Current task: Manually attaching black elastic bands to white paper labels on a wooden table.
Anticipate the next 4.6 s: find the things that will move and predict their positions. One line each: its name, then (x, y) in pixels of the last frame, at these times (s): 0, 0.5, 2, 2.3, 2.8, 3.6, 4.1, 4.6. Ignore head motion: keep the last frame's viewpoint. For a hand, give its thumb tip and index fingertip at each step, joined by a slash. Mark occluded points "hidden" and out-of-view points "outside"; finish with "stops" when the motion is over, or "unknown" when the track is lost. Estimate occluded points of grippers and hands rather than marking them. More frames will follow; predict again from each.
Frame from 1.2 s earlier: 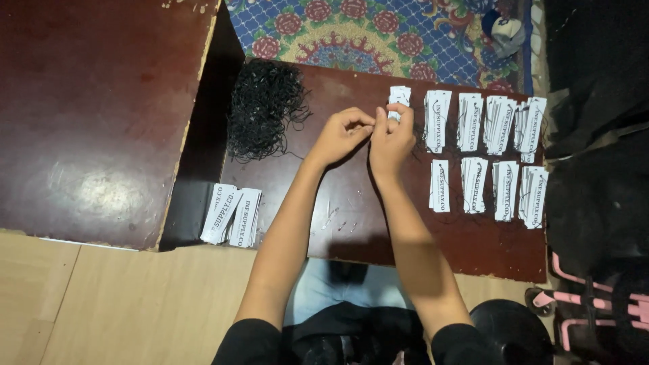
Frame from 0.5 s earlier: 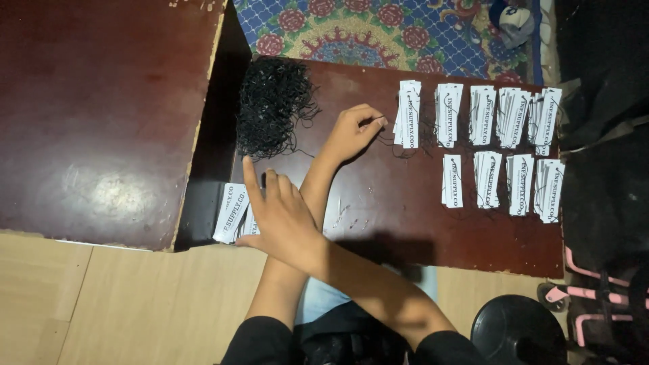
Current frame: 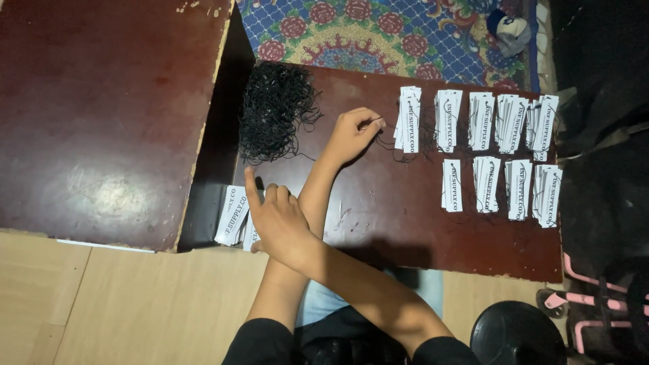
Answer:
white printed paper label: hidden hidden hidden hidden (233, 218) (237, 250) (345, 104) (377, 114)
stack of white paper labels: (250, 233) (251, 230) (264, 183) (264, 184) stops
black elastic band: (381, 127) (380, 125) (382, 128) (381, 127) (378, 128) (380, 129) (373, 120) (367, 111)
left hand: (380, 123)/(383, 126) (380, 123)/(382, 124) (380, 125)/(382, 128) (379, 123)/(381, 129) (380, 121)/(380, 128) (380, 123)/(381, 128) (365, 105)/(367, 104) (364, 104)/(372, 106)
right hand: (260, 249)/(250, 172) (255, 243)/(249, 165) (266, 221)/(258, 187) (271, 214)/(270, 211) (285, 183)/(281, 181) (242, 227)/(238, 230) (365, 121)/(369, 123) (378, 128)/(380, 108)

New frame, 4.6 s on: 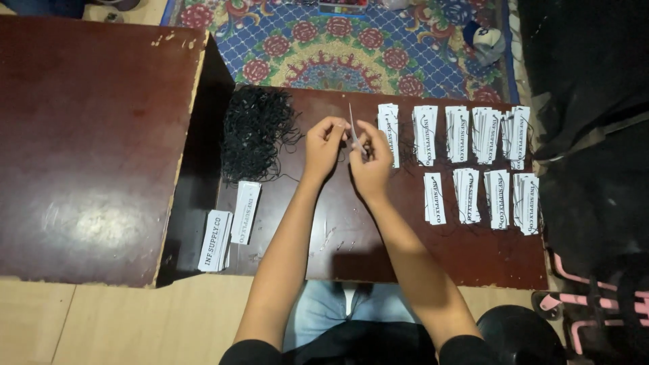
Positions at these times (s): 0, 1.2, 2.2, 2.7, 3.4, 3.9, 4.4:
white printed paper label: (355, 133) (363, 137) (362, 141) (365, 141) (366, 143) (362, 141) (341, 132)
black elastic band: (346, 130) hidden hidden hidden (365, 138) (359, 135) (343, 126)
left hand: (342, 123)/(351, 125) (350, 131)/(360, 134) (349, 130)/(361, 132) (350, 131)/(363, 131) (353, 137)/(366, 133) (345, 128)/(357, 131) (322, 116)/(326, 117)
right hand: (357, 146)/(357, 127) (364, 141)/(358, 122) (360, 141)/(356, 124) (362, 141)/(357, 123) (362, 136)/(360, 130) (368, 137)/(366, 142) (370, 147)/(367, 147)

